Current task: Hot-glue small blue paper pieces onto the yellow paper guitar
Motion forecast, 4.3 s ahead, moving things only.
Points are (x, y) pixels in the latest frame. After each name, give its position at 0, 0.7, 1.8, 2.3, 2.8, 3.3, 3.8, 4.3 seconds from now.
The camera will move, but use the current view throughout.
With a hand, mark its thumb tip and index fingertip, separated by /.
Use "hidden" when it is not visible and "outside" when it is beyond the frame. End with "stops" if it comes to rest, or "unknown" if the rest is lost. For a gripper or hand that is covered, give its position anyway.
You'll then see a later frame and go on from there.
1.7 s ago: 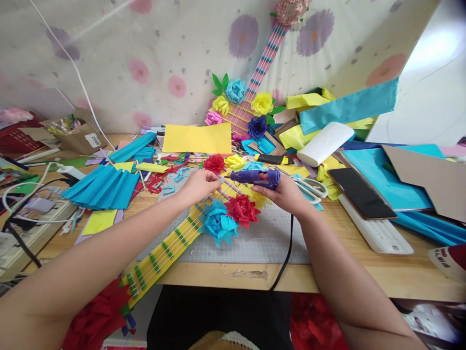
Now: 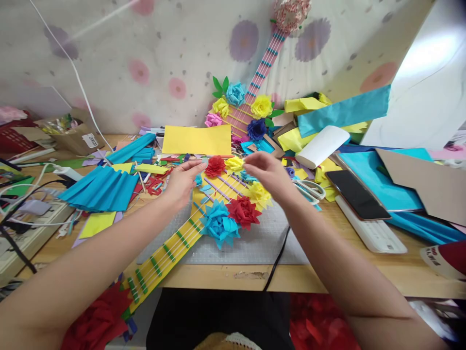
small light blue paper piece: (205, 161) (196, 165) hidden hidden hidden (202, 175) (199, 177) (199, 173)
left hand: (211, 164)/(202, 165) (199, 162)/(196, 167) (196, 179)/(197, 178) (195, 180)/(197, 179) (195, 180)/(197, 179) (195, 180)/(196, 180) (195, 179)/(196, 178) (186, 175)/(190, 172)
right hand: (243, 165)/(247, 162) (196, 166)/(199, 167) (213, 177)/(212, 182) unknown

